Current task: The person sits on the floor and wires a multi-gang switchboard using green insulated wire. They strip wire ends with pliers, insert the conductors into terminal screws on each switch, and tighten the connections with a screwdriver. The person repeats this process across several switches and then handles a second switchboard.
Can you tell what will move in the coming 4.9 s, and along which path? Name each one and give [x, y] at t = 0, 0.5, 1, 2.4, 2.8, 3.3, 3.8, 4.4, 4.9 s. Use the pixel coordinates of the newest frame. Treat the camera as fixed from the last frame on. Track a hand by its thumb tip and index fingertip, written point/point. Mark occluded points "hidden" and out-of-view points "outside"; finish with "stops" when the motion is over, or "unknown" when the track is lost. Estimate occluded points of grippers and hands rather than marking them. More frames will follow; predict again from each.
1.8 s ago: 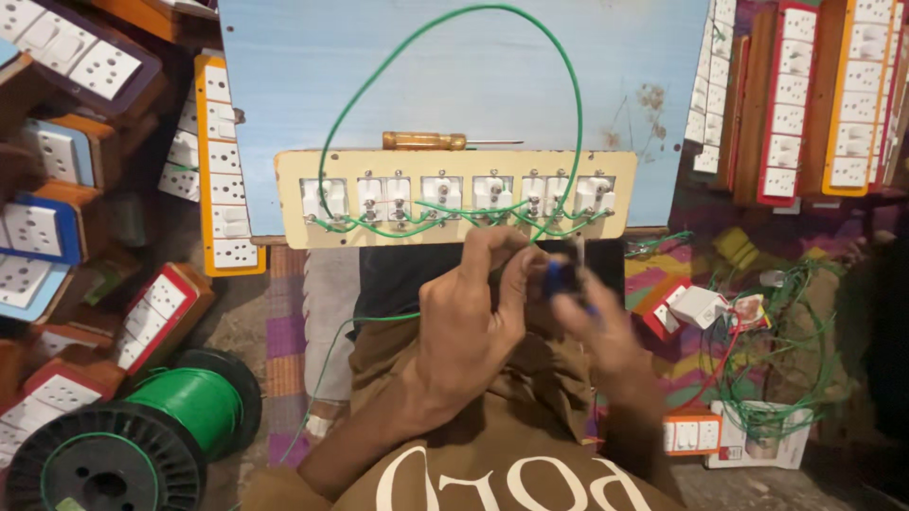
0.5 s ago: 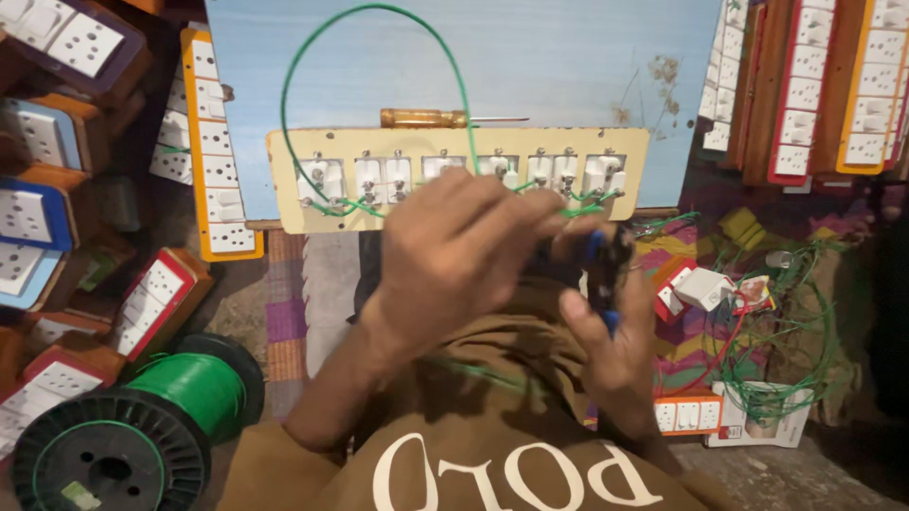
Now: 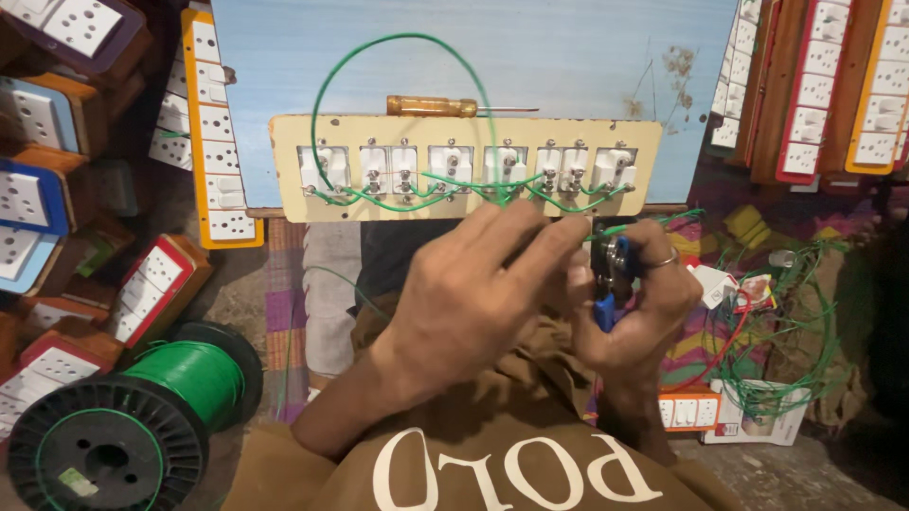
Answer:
blue-handled wire stripping pliers: [609, 270] [618, 140] [541, 58] stops
yellow-handled screwdriver: [457, 106] [457, 106] [494, 106] hidden hidden hidden [608, 191] hidden hidden
short looped green wire: [409, 35] [454, 45] [427, 36] [506, 96] [486, 99] [470, 51] outside outside outside
left hand: [585, 276]/[579, 239] [538, 217]/[488, 213] [492, 184]/[497, 155] [535, 182]/[526, 176] [544, 176]/[556, 162] [557, 183]/[551, 165] [562, 190]/[553, 174] [573, 196]/[565, 172] [563, 206]/[562, 181]
right hand: [582, 269]/[606, 256] [558, 160]/[618, 96] [501, 98]/[496, 88] [608, 98]/[603, 106] [654, 121]/[707, 96] [634, 191]/[708, 172] [598, 225]/[649, 215] [624, 249]/[627, 197] [717, 509]/[646, 420]

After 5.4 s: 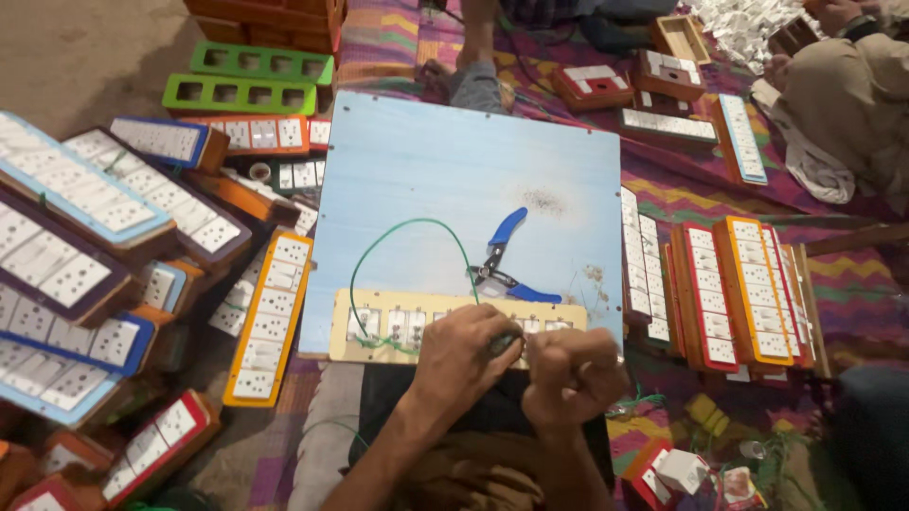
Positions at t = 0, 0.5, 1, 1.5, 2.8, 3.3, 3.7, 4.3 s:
yellow-handled screwdriver: hidden hidden hidden hidden [609, 345] [576, 315] [552, 294] [521, 266]
right hand: [557, 346]/[560, 356] [565, 406]/[550, 389] [582, 421]/[553, 387] [571, 439]/[575, 402] [603, 327]/[595, 342] [564, 388]/[552, 376] [533, 337]/[562, 372] [543, 265]/[557, 247]

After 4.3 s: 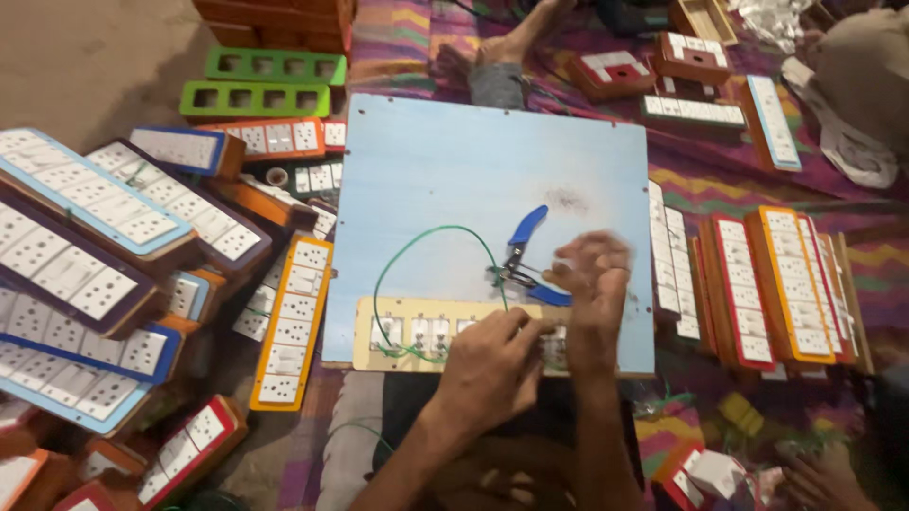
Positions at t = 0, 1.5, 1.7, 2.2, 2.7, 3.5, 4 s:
cream-backed light blue switchboard panel: [457, 332] [458, 449] [433, 435] [474, 358] [556, 287] [559, 306] [546, 307]
yellow-handled screwdriver: [554, 273] [427, 269] stops
short looped green wire: [447, 227] [450, 486] [397, 481] [499, 412] [515, 326] [497, 294] hidden
left hand: [537, 358]/[547, 332] [364, 464]/[475, 427] [384, 453]/[482, 423] [400, 353]/[479, 325] [506, 343]/[509, 334] [493, 330]/[506, 324] [515, 336]/[510, 326]
right hand: [577, 271]/[591, 251] [497, 504]/[486, 475] [537, 502]/[514, 449] outside/[521, 484] [578, 365]/[624, 321] [554, 359]/[600, 320] [552, 369]/[591, 324]

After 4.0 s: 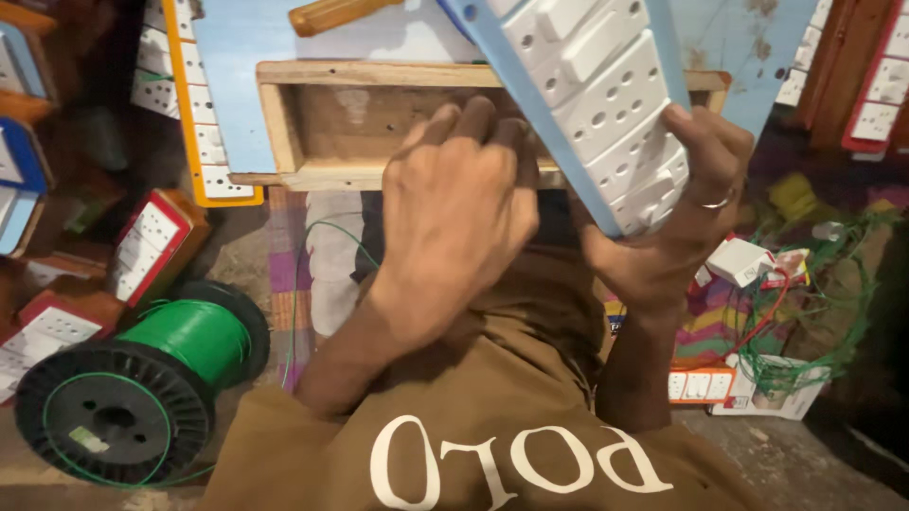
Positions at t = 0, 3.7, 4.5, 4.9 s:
purple switchboard panel: hidden [530, 29] [453, 123] [478, 136]
left hand: [525, 146]/[518, 125] outside [304, 136]/[137, 27] [342, 145]/[282, 71]
right hand: [577, 187]/[671, 128] [439, 227]/[507, 99] [703, 77]/[700, 56] [717, 62]/[684, 70]

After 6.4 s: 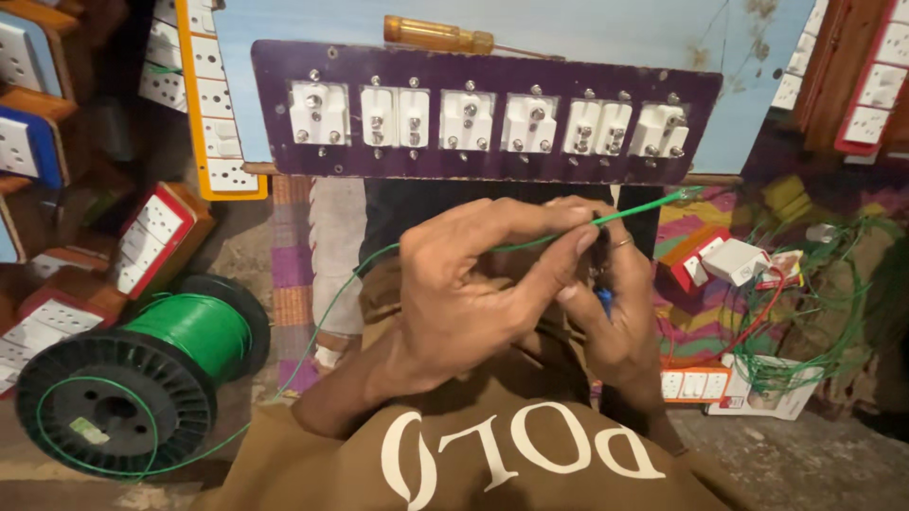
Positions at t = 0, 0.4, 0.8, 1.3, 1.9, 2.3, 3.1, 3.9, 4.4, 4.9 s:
blue-handled wire stripping pliers: [602, 277] [598, 255] [590, 278] [634, 32] hidden hidden hidden [682, 21] [682, 21] hidden
yellow-handled screwdriver: [466, 41] [466, 41] [466, 41] [466, 41] [466, 41] [466, 41] [466, 41] [580, 153] [656, 228] [752, 187]
long green spool wire: [398, 247] [389, 231] [387, 268] [358, 276] [402, 255] [416, 251] [400, 229] [388, 181] [367, 255] [353, 200]
left hand: [583, 236]/[580, 212] [571, 262]/[546, 233] [569, 238]/[509, 244] [483, 180]/[519, 186] [601, 273]/[604, 240] [614, 311]/[571, 292] [538, 255]/[542, 229] [390, 183]/[404, 162] [556, 201]/[552, 170] [483, 148]/[503, 120]
right hand: [559, 284]/[562, 207] [572, 251]/[606, 233] [567, 320]/[525, 245] [599, 119]/[651, 18] [846, 252]/[798, 246] [835, 268]/[825, 238] [593, 202]/[627, 196] [485, 61]/[496, 44] [591, 183]/[612, 180] [685, 148]/[694, 149]

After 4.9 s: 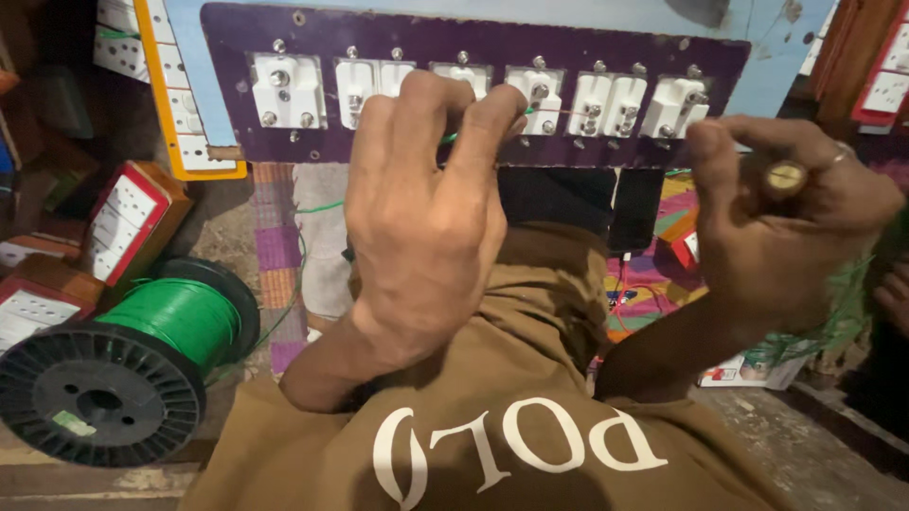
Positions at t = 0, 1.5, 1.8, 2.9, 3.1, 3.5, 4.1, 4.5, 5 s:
yellow-handled screwdriver: [783, 179] [662, 151] [756, 173] [702, 156] [701, 157] [701, 153] stops
long green spool wire: [327, 207] [307, 205] [309, 205] [335, 206] [337, 211] [335, 212] [349, 219] [370, 237] [342, 223]
left hand: [480, 137]/[503, 105] [489, 125]/[492, 95] [487, 123]/[490, 97] [498, 140]/[511, 96] [498, 146]/[512, 99] [487, 148]/[507, 100] [508, 153]/[523, 109] [547, 192]/[573, 148] [503, 193]/[531, 125]
right hand: [707, 131]/[716, 133] [633, 114]/[616, 103] [675, 112]/[675, 76] [639, 124]/[651, 92] [632, 118]/[648, 90] [634, 119]/[646, 94] [627, 113]/[642, 94] [632, 121]/[640, 93] [635, 113]/[643, 91]

